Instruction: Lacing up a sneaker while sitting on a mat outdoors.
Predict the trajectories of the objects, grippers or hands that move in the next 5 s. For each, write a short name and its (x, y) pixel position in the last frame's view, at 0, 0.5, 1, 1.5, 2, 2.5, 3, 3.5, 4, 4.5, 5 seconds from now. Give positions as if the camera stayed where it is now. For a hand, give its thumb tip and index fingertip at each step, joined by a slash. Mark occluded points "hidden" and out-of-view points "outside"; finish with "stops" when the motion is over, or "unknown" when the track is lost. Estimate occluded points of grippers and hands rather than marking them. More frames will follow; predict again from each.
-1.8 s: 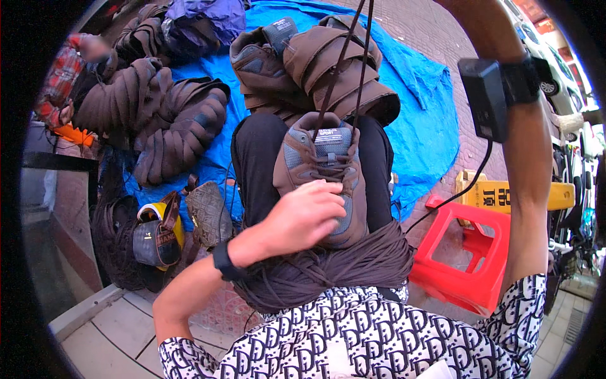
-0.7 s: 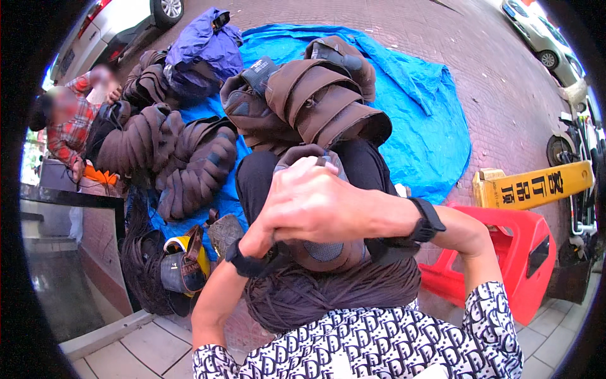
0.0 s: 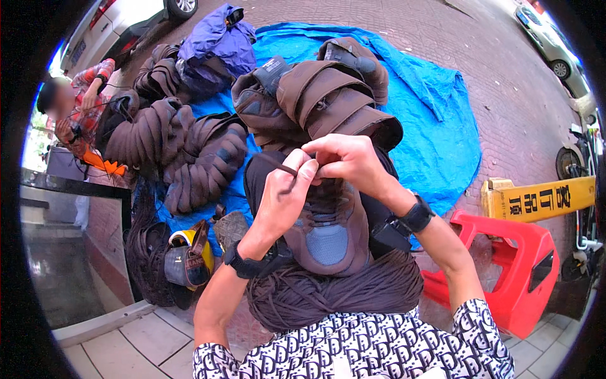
brown and blue sneaker upper: (326, 220) (327, 221) (325, 221) (322, 222) (324, 222) (328, 213) (328, 219) (335, 122) (319, 206) stops
brown shoelace: (317, 185) (317, 191) (320, 188) (316, 190) (322, 190) (325, 173) (325, 181) (318, 183) (312, 184) (316, 182) (318, 183)
left hand: (313, 163)/(315, 168) (314, 167)/(312, 165) (308, 172)/(308, 168) (292, 152)/(299, 153) (300, 143)/(308, 149) (300, 168)/(303, 160) (312, 230)/(326, 216) (309, 111)/(319, 103) (309, 253)/(316, 235) stops
right hand: (320, 171)/(308, 153) (325, 162)/(317, 155) (318, 157)/(311, 150) (311, 168)/(300, 159) (325, 155)/(314, 147) (350, 112)/(342, 94) (489, 323)/(493, 320) (402, 355)/(385, 357) (402, 347)/(385, 348) (395, 358)/(377, 361) (389, 347)/(373, 347)

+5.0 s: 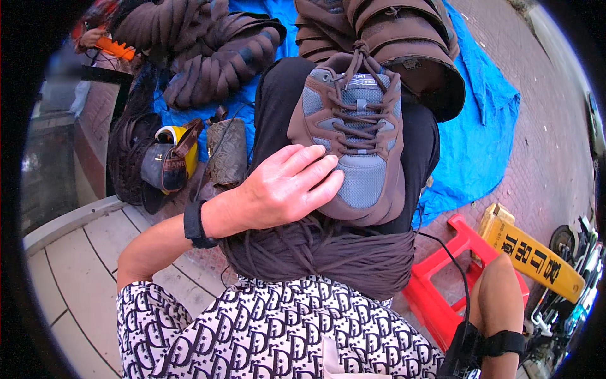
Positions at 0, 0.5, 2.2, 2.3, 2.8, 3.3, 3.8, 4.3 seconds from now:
brown and blue sneaker upper: (353, 140) (353, 138) (357, 133) (357, 132) (356, 133) (354, 132) (357, 127) (389, 32)
brown shoelace: (358, 112) (358, 109) (361, 105) (361, 101) (360, 103) (358, 102) (362, 95) hidden
left hand: (314, 191)/(334, 172) (313, 188)/(335, 168) (317, 178)/(341, 163) (315, 178)/(340, 163) (307, 177)/(340, 158) (307, 174)/(339, 156) (321, 159)/(347, 141) outside
right hand: (377, 354)/(361, 352) (371, 358)/(356, 356) (389, 190)/(408, 145) (387, 198)/(402, 156) (385, 199)/(396, 162) (380, 211)/(392, 161) (378, 212)/(387, 164) (370, 193)/(368, 156)

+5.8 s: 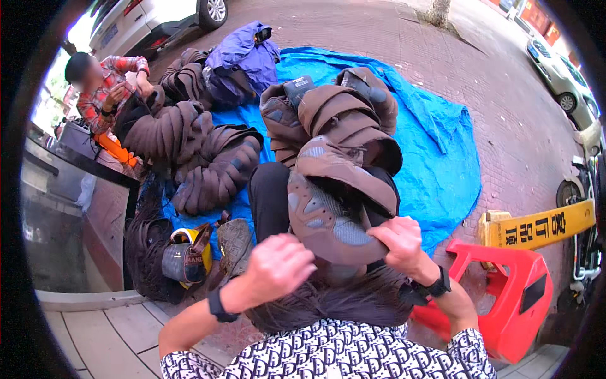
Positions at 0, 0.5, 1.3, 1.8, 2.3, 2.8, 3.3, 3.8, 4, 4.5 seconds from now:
brown and blue sneaker upper: (341, 171) (329, 160) (340, 159) (328, 122) hidden hidden hidden hidden hidden hidden
brown and blue sneaker upper: (329, 220) (341, 242) (340, 221) (341, 189) (326, 208) (323, 212) (327, 219) stops
stack of brown sneaker uppers: (346, 118) (346, 118) (347, 108) (322, 102) (323, 122) (348, 145) stops
brown shoelace: hidden hidden hidden hidden hidden hidden hidden hidden (374, 274) (416, 200)
left hand: (317, 274)/(316, 254) (323, 247)/(334, 227) (307, 115)/(309, 102) (337, 162)/(338, 135) (303, 206)/(304, 204) (305, 191)/(295, 168) (309, 185)/(314, 165) (337, 272)/(345, 265) (362, 292)/(366, 279) (338, 247)/(341, 258)
right hand: (377, 237)/(373, 229) (326, 203)/(314, 181) (366, 172)/(369, 171) (361, 124)/(355, 125) (364, 115)/(362, 116) (324, 188)/(328, 163) (357, 250)/(356, 233) (371, 283)/(374, 280) (399, 273)/(399, 268) (496, 180)/(493, 176)

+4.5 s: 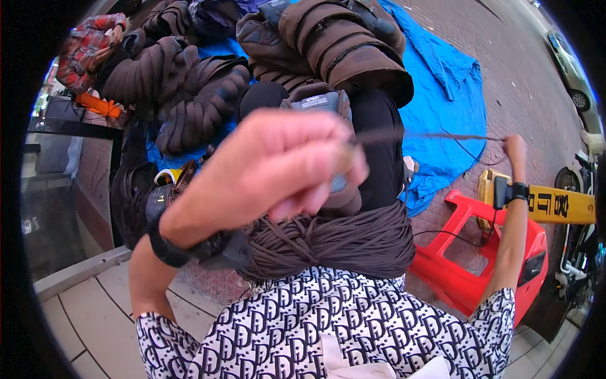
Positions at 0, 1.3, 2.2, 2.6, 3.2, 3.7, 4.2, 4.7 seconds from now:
brown and blue sneaker upper: (322, 106) (322, 106) (310, 131) (305, 131) (305, 136) (311, 130) (317, 136) (307, 137)
brown shoelace: (426, 135) (338, 170) (338, 154) (335, 154) (332, 154) (337, 154) (329, 153) (331, 153)
left hand: (341, 169)/(343, 187) (329, 172)/(326, 182) (324, 206)/(339, 183) (324, 207)/(339, 184) (309, 173)/(315, 159) (321, 152)/(317, 150) (313, 157)/(309, 152) (289, 158)/(294, 144)
right hand: (506, 139)/(504, 134) (329, 184)/(326, 162) (348, 156)/(350, 152) (343, 154)/(346, 151) (338, 154)/(338, 150) (338, 157)/(336, 150) (336, 154)/(339, 147) (340, 152)/(341, 150)

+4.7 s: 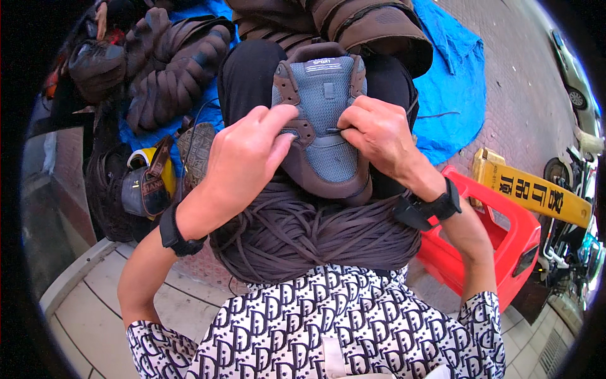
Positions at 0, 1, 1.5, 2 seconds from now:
left hand: (283, 138)/(289, 120) (316, 132)/(304, 127) (297, 134)/(308, 132) (321, 143)/(329, 122)

